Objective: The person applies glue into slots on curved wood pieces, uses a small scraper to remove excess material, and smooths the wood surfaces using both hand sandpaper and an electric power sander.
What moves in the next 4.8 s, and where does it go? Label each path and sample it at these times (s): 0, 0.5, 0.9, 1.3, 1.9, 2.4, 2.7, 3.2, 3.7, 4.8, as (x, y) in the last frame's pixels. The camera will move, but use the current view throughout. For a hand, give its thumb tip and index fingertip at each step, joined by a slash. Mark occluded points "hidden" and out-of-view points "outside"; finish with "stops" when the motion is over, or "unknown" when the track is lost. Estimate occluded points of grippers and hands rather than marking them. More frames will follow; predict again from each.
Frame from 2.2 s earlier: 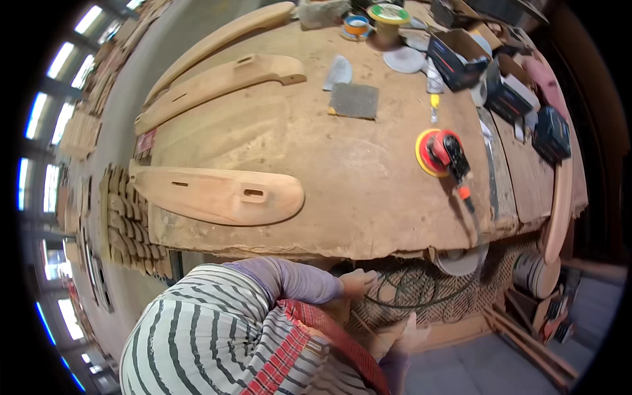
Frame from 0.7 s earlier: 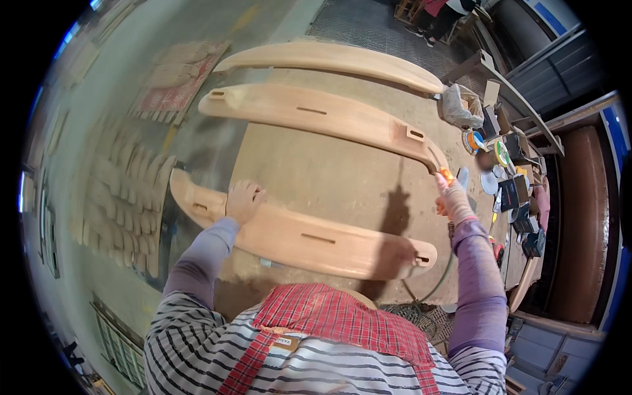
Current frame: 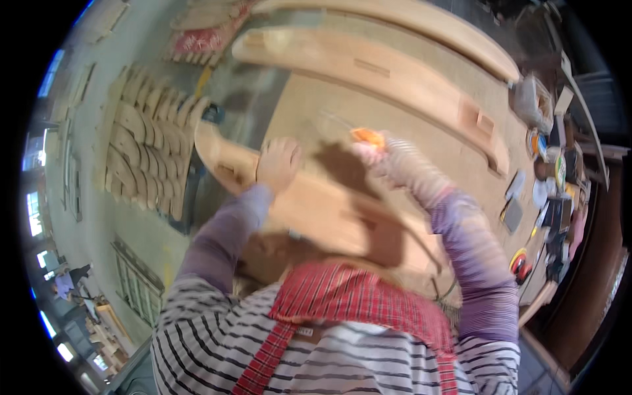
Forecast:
curved slotted wood piece: (316, 210) (339, 213) (350, 217) (357, 219) (396, 263) (376, 254) (362, 251) (362, 251) (362, 251) (384, 247)
curved slotted wood piece: (375, 72) (375, 72) (375, 72) (375, 72) (375, 72) (375, 72) (375, 72) (383, 80) (407, 110) (394, 144)
orange air blow gun: (365, 137) (396, 300) (416, 312) (430, 313) (479, 318) (448, 310) (474, 229) (439, 166) (487, 247) (496, 254)
left hand: (300, 151)/(298, 148) (300, 149)/(297, 145) (336, 246)/(354, 220) (326, 236)/(355, 217) (360, 236)/(365, 224) (320, 212)/(310, 204) (320, 164)/(323, 142) (361, 84)/(368, 75) (359, 115)/(377, 102) (348, 256)/(349, 238)
right hand: (365, 146)/(367, 154) (400, 303)/(401, 296) (409, 319)/(416, 309) (424, 319)/(433, 312) (475, 322)/(471, 317) (443, 316)/(449, 311) (463, 235)/(465, 224) (429, 176)/(440, 171) (481, 256)/(492, 236) (545, 146)/(548, 141)

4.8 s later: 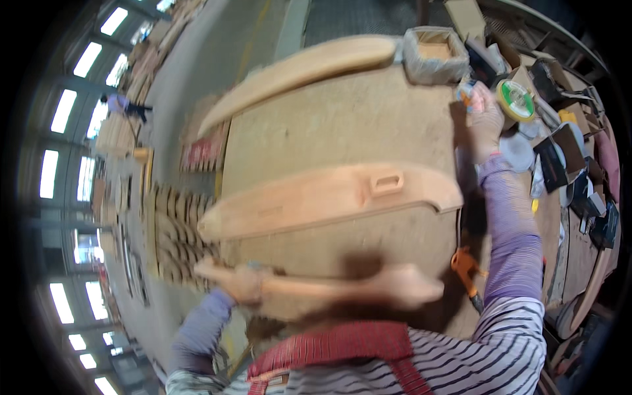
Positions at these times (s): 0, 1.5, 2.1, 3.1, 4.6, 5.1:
curved slotted wood piece: (316, 286) (305, 282) (302, 286) (304, 289) (304, 291) (360, 289)
small white glue bottle: (468, 96) (319, 323) (324, 324) (355, 324) (360, 322) (419, 127)
left hand: (272, 295)/(273, 281) (319, 322)/(325, 320) (322, 320)/(330, 318) (354, 320)/(362, 319) (363, 319)/(369, 316) (424, 132)/(416, 119)
right hand: (474, 93)/(479, 84) (422, 256)/(429, 243) (421, 255)/(424, 242) (415, 259)/(418, 248) (404, 261)/(407, 253) (500, 249)/(501, 237)

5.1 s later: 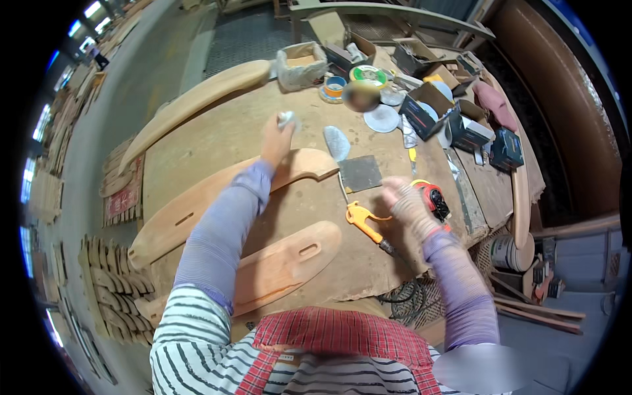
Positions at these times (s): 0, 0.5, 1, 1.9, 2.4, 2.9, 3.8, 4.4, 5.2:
curved slotted wood piece: (259, 278) (259, 278) (259, 278) (259, 278) (259, 278) (259, 278) (245, 282) (247, 298) (243, 295)
small white glue bottle: (286, 120) (320, 79) (322, 79) (326, 80) (326, 80) (326, 80) hidden hidden hidden
green and yellow sanding pad disc: (368, 77) (368, 77) (368, 77) (358, 67) (340, 53) (371, 78) hidden hidden hidden
small yellow-handled scraper: (413, 159) (411, 175) (407, 152) (369, 85) (379, 76) (424, 95) (342, 269) (281, 315) (266, 310)
left hand: (290, 123)/(284, 115) (325, 82)/(320, 76) (354, 96)/(347, 68) (356, 67)/(348, 65) (339, 55)/(331, 56) (371, 101)/(378, 79) (222, 263)/(222, 263) (237, 273)/(236, 271) (240, 272)/(239, 268)
right hand: (385, 195)/(383, 185) (416, 168)/(410, 162) (417, 156)/(414, 153) (368, 83)/(371, 90) (389, 75)/(391, 79) (430, 100)/(427, 104) (351, 273)/(345, 264) (289, 329)/(287, 317) (275, 325)/(273, 315)

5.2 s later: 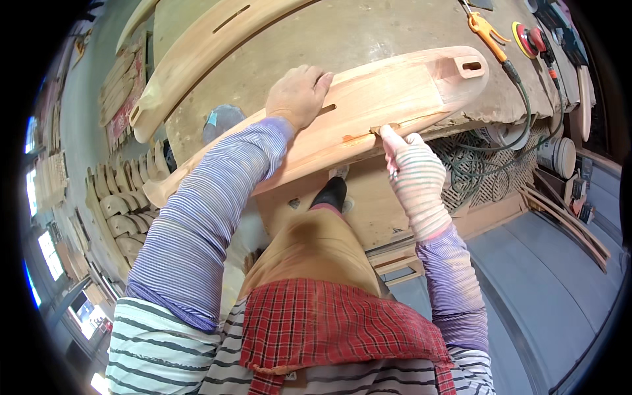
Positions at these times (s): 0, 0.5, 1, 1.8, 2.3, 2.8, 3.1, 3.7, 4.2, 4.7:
curved slotted wood piece: (331, 118) (328, 118) (327, 119) (326, 120) (329, 118) (337, 117) (339, 116) (344, 119) (350, 115) (351, 112)
small yellow-handled scraper: (379, 131) (377, 135) (348, 153) (369, 137) (358, 146) (409, 125) (413, 124) (414, 127) (432, 118) (441, 118)
left hand: (330, 78)/(322, 78) (330, 78)/(323, 78) (332, 79)/(325, 79) (331, 79)/(324, 78) (332, 78)/(325, 78) (328, 81)/(320, 78) (327, 80)/(320, 79) (325, 79)/(319, 78) (319, 78)/(315, 76) (315, 77)/(311, 75)
right hand: (389, 160)/(388, 141) (389, 163)/(385, 139) (365, 176)/(359, 155) (375, 165)/(375, 137) (371, 165)/(372, 146) (411, 143)/(412, 125) (415, 141)/(419, 126) (422, 140)/(425, 126) (431, 133)/(437, 121) (439, 132)/(443, 121)

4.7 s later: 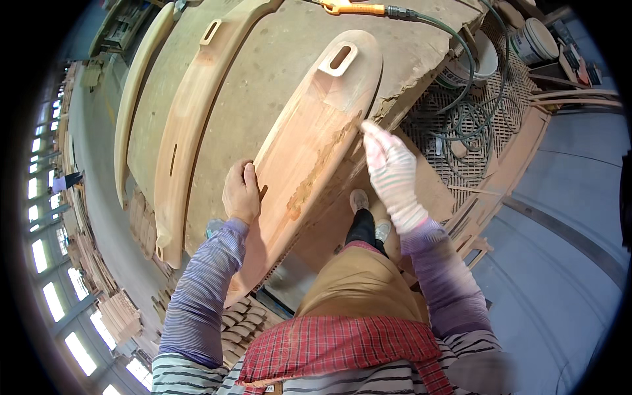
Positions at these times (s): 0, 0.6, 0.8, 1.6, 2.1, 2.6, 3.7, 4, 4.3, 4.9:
curved slotted wood piece: (286, 178) (284, 179) (284, 185) (285, 181) (282, 172) (282, 173) (283, 173) (283, 171) (281, 179) (265, 219)
small yellow-handled scraper: (360, 124) (328, 106) (331, 118) (381, 107) hidden hidden (352, 85) (362, 78) (356, 97) (314, 277)
left hand: (251, 166)/(252, 163) (256, 165)/(255, 162) (257, 166)/(256, 164) (257, 167)/(256, 166) (246, 169)/(248, 167) (245, 167)/(246, 165) (247, 168)/(248, 165) (248, 167)/(249, 164) (249, 165)/(250, 162) (239, 162)/(240, 151)
right hand: (367, 139)/(365, 125) (345, 126)/(340, 106) (345, 132)/(345, 119) (383, 119)/(379, 102) (325, 174)/(317, 163) (302, 222)/(294, 211) (360, 113)/(358, 88) (375, 94)/(372, 86) (374, 105)/(367, 102) (323, 275)/(311, 270)

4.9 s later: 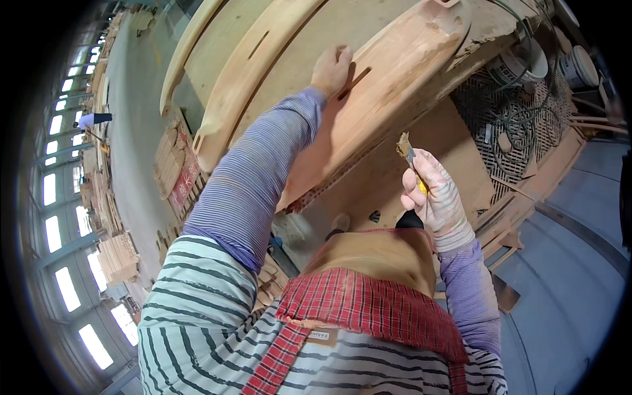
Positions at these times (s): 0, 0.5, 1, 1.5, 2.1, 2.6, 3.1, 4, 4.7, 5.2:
curved slotted wood piece: (363, 97) (323, 125) (317, 131) (317, 130) (313, 144) (302, 152) (301, 135) (356, 55) (402, 27) (371, 40)
small yellow-handled scraper: (411, 160) (307, 179) (301, 165) (302, 167) (323, 215) (300, 228) (291, 228) (293, 61) (493, 36) (419, 14)
left hand: (344, 50)/(342, 49) (256, 174)/(254, 161) (276, 189)/(267, 169) (278, 189)/(267, 168) (261, 211)/(252, 181) (265, 224)/(263, 183) (265, 226)/(274, 190) (272, 210)/(243, 183) (340, 95)/(330, 84) (332, 69)/(316, 67)
right hand: (423, 156)/(407, 153) (311, 177)/(311, 176) (313, 180)/(310, 165) (311, 173)/(316, 172) (328, 220)/(328, 212) (307, 237)/(306, 225) (297, 239)/(299, 225) (308, 62)/(307, 58) (505, 46)/(495, 39) (432, 17)/(424, 14)

